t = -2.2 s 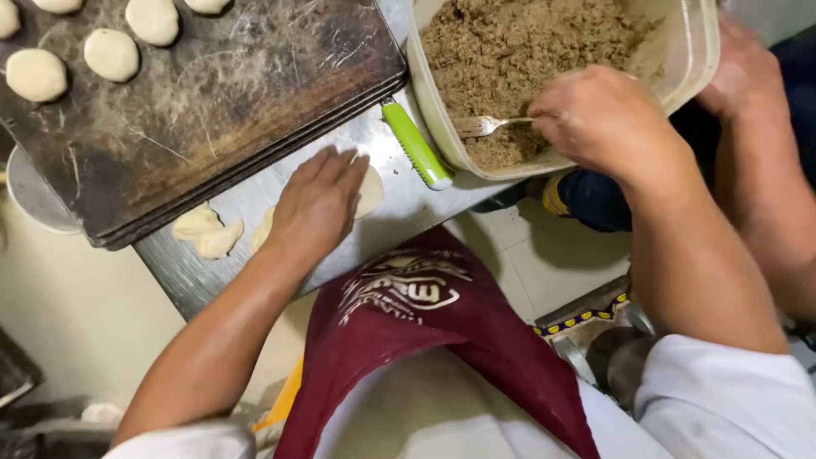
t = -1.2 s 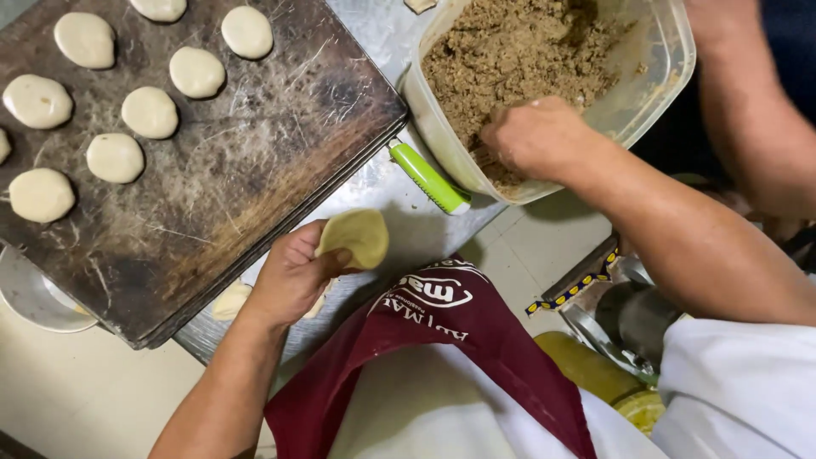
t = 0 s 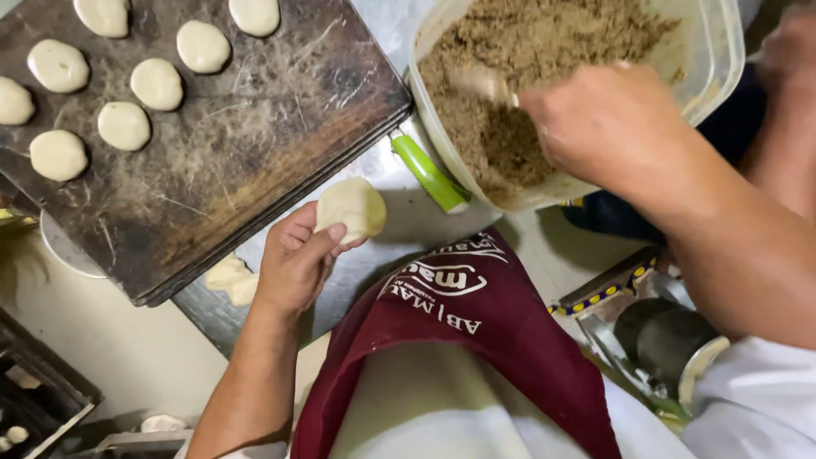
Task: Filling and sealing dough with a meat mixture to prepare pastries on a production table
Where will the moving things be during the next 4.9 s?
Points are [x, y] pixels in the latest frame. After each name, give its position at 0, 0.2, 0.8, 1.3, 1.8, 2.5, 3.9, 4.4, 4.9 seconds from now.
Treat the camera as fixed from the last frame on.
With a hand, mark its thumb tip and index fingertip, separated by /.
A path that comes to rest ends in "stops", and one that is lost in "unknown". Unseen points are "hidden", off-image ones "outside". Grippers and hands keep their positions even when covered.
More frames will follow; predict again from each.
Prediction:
metal fork with white handle: [507, 97] [455, 88] [564, 114] [533, 145] [513, 169] stops
piece of dough: [351, 210] [352, 233] [415, 128] [409, 139] [369, 234] [398, 238] [123, 220] stops
piece of dough: hidden hidden [303, 264] [303, 264] [303, 264] [303, 264] [288, 271] [375, 236] [360, 258]
left hand: [342, 229]/[351, 210] [358, 234]/[361, 222] [432, 153]/[431, 123] [407, 204]/[403, 152] [334, 328]/[312, 221] [384, 274]/[368, 241] [220, 339]/[222, 334] [351, 285]/[363, 256] [354, 308]/[366, 307]
right hand: [567, 126]/[557, 127] [507, 119]/[509, 156] [614, 148]/[602, 129] [577, 185]/[560, 172] [351, 300]/[327, 272] [394, 258]/[378, 227] [253, 267]/[255, 243] [345, 235]/[340, 227] [378, 270]/[375, 285]

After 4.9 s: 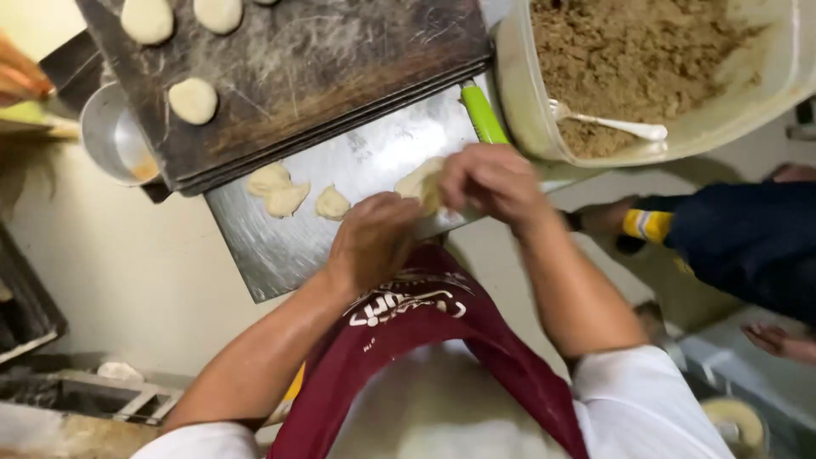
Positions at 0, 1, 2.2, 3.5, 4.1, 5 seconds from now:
metal fork with white handle: [599, 121] [574, 120] [554, 123] [601, 94] [633, 102] [633, 102]
piece of dough: [423, 185] [406, 179] [389, 171] [567, 75] [475, 159] [421, 173]
left hand: [416, 223]/[428, 224] [417, 175]/[414, 135] [413, 153]/[407, 144] [601, 57]/[598, 50] [492, 167]/[494, 128] [397, 162]/[387, 165]
right hand: [472, 168]/[452, 195] [639, 102]/[641, 111] [634, 124]/[620, 127] [740, 105]/[735, 90] [506, 139]/[499, 127] [409, 178]/[403, 164]

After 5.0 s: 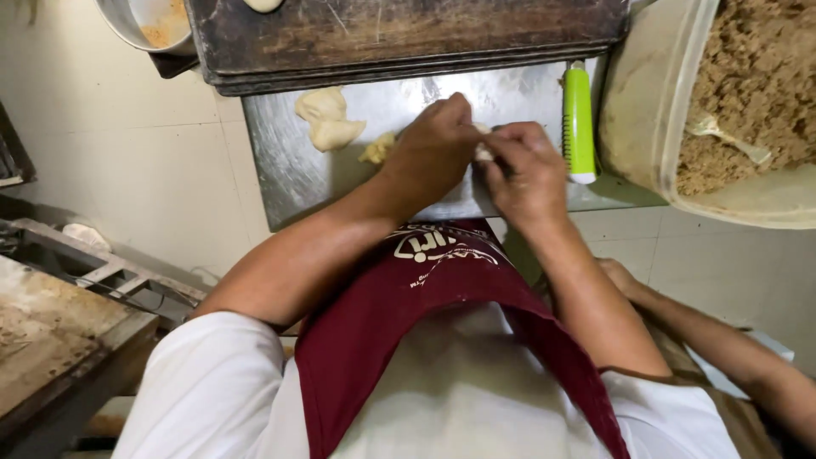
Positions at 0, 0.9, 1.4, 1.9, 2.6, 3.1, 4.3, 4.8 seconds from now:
metal fork with white handle: [729, 139] hidden hidden hidden hidden [704, 124] [766, 140] [760, 137]
piece of dough: [485, 150] [470, 140] outside stops
piece of dough: [377, 150] [377, 150] [377, 150] [464, 134] [481, 146] [468, 146] [699, 86] [600, 142]
left hand: [476, 136]/[465, 137] [310, 95]/[299, 52] [144, 118]/[142, 97] [421, 165]/[440, 148] [477, 141]/[502, 114] [525, 137]/[525, 121] outside/[804, 59] [696, 181]/[702, 137]
right hand: [482, 158]/[483, 141] [463, 146]/[458, 115] [297, 73]/[298, 72] [483, 106]/[483, 110] [777, 117]/[773, 112] outside outside [706, 139]/[705, 130]

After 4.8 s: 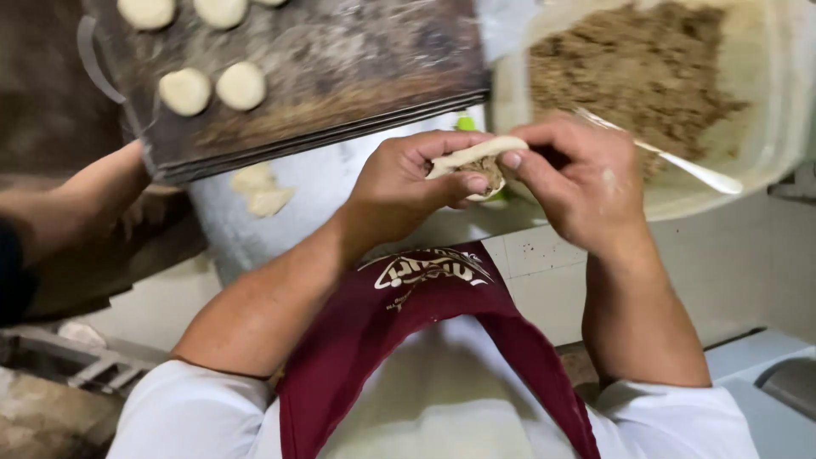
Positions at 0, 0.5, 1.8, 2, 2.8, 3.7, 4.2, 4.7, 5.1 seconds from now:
metal fork with white handle: [657, 152] [657, 152] [657, 152] [657, 152] [657, 152] [657, 152] [616, 147] [571, 124] [554, 119]
piece of dough: [477, 166] [412, 184] [352, 33] [301, 56] stops
piece of dough: [268, 201] [268, 201] [268, 201] [268, 201] [389, 255] [423, 223] [440, 208] [396, 184] [389, 172]
left hand: [486, 182]/[499, 148] [373, 194]/[366, 164] [59, 103]/[60, 87] [131, 117]/[135, 115] [224, 180]/[236, 176] [422, 244]/[427, 229] [449, 204]/[432, 203] [410, 170]/[409, 159] [395, 161]/[395, 140]
right hand: [506, 150]/[505, 143] [392, 183]/[391, 170] [243, 92]/[207, 37] [218, 174]/[218, 165] [376, 268]/[385, 255] [406, 185]/[395, 178] [655, 140]/[655, 156] [628, 122]/[642, 137] [564, 121]/[579, 123]

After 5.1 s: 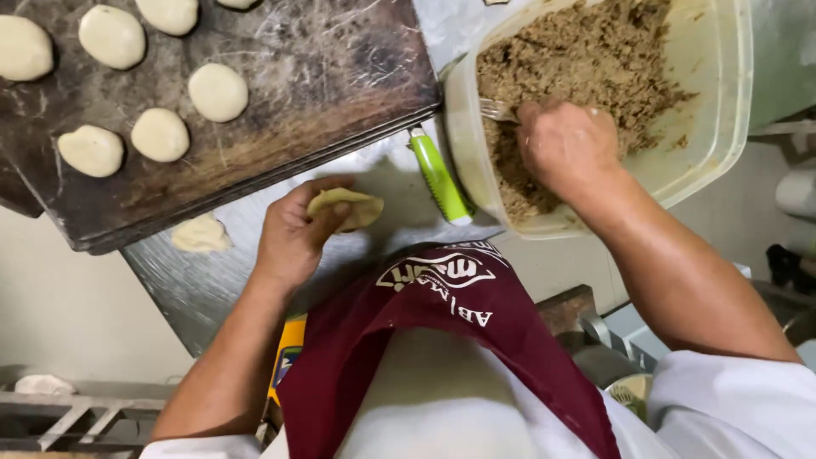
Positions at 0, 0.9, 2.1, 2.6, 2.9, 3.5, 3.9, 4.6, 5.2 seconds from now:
metal fork with white handle: [507, 115] [512, 87] [652, 142] stops
piece of dough: [345, 208] [365, 222] [525, 194] [344, 230] [346, 222] [333, 227] [342, 248] [310, 173] [276, 95]
left hand: [350, 207]/[346, 184] [375, 230]/[371, 208] [562, 252]/[547, 178] [342, 277]/[327, 205] [346, 243]/[335, 224] [300, 230]/[305, 222] [132, 316]/[143, 302] [273, 272]/[277, 260] [376, 219]/[380, 221]
right hand: [520, 136]/[534, 135] [554, 88]/[548, 110] [606, 195]/[582, 151] [347, 255]/[338, 222] [355, 227]/[343, 225] [339, 218]/[303, 187] [329, 270]/[333, 250] [341, 194]/[341, 189] [454, 262]/[456, 274]

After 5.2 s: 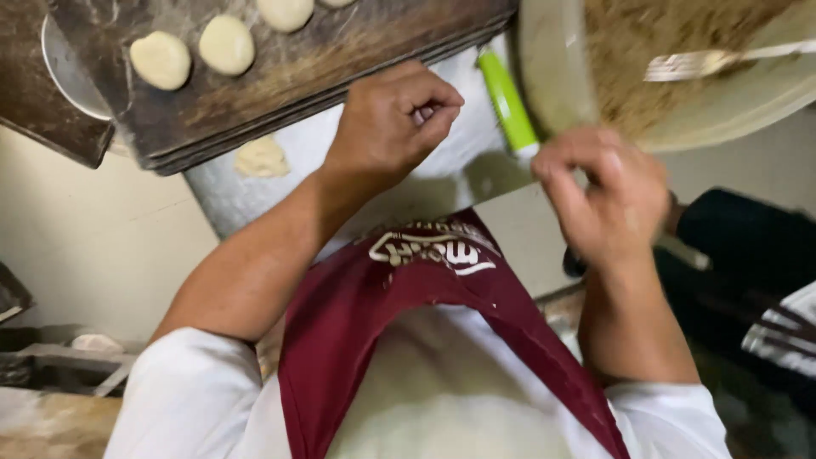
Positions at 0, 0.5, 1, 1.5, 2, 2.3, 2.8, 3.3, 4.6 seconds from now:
green utility knife: [506, 101] [506, 101] [506, 101] [506, 101] [506, 101] [491, 98] [552, 136] [555, 97] outside
piece of dough: [261, 158] [261, 158] [261, 158] [261, 158] [261, 158] [261, 158] [261, 158] [261, 158] [425, 137]
left hand: [454, 105]/[458, 107] [500, 80]/[503, 60] [501, 104]/[496, 48] [441, 121]/[439, 119] [386, 209]/[392, 208] [391, 200]/[388, 202] [764, 10]/[733, 12] [390, 94]/[392, 66] [431, 185]/[441, 146]
right hand: [545, 146]/[547, 160] [601, 182]/[583, 135] [736, 182]/[692, 188] [678, 152]/[647, 156] [614, 147]/[600, 149] [490, 155]/[484, 128] [545, 148]/[532, 132] [577, 150]/[556, 70] [515, 70]/[483, 70]

